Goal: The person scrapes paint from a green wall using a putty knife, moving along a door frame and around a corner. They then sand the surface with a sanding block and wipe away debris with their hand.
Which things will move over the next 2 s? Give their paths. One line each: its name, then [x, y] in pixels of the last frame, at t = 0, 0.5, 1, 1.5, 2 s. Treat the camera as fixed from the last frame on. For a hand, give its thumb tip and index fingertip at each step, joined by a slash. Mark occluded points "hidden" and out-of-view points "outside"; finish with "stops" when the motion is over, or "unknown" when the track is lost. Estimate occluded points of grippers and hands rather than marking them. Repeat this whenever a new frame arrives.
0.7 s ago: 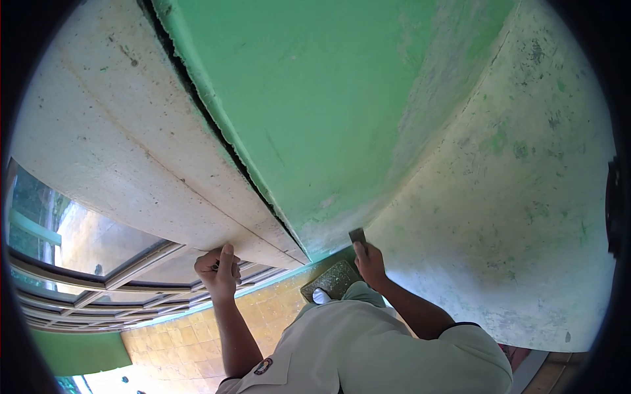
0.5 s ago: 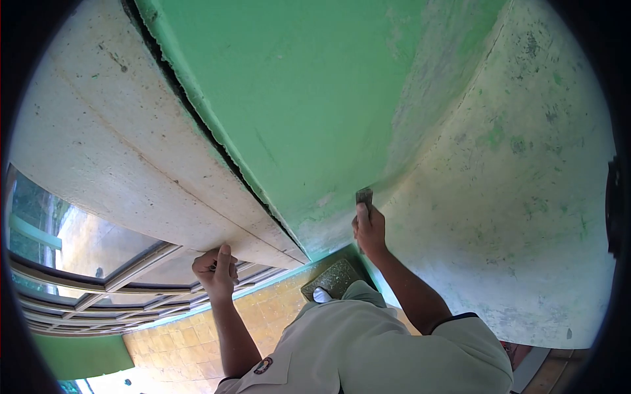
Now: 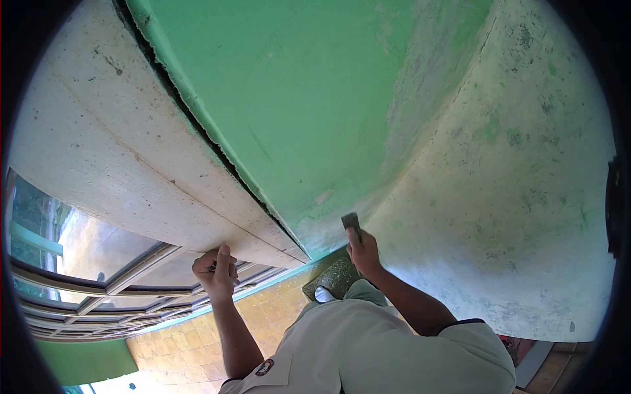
metal putty knife: [352, 225] [349, 221] [348, 250] [331, 256] [341, 251]
small piece of sandpaper: [214, 267] [214, 267] [257, 273] [310, 252] [319, 259]
left hand: [223, 246]/[231, 264] [225, 247]/[232, 264] [270, 262]/[272, 265] [308, 257]/[303, 231] [321, 261]/[314, 247]
right hand: [349, 231]/[351, 245] [346, 223]/[348, 237] [342, 258]/[346, 264] [321, 275]/[322, 263] [332, 273]/[332, 264]

